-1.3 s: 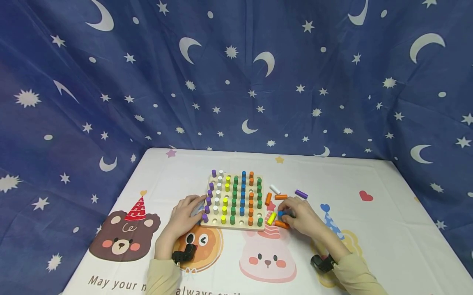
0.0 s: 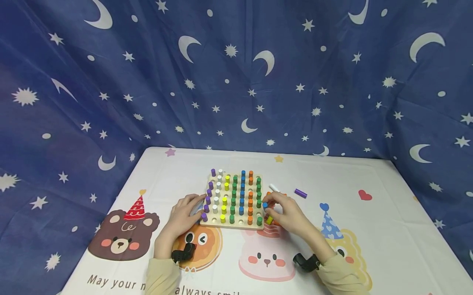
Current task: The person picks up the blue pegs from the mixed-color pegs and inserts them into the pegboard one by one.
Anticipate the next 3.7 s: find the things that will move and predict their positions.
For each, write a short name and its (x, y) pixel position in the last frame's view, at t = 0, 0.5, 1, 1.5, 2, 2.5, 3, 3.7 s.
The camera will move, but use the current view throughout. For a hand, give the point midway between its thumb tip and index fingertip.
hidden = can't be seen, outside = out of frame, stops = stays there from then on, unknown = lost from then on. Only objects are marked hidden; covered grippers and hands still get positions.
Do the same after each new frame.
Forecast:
blue peg: (265, 205) (254, 207) (249, 211) (247, 213) (244, 216) (243, 217) (241, 218) hidden
right hand: (264, 207) (252, 208) (247, 212) (245, 214) (242, 216) stops

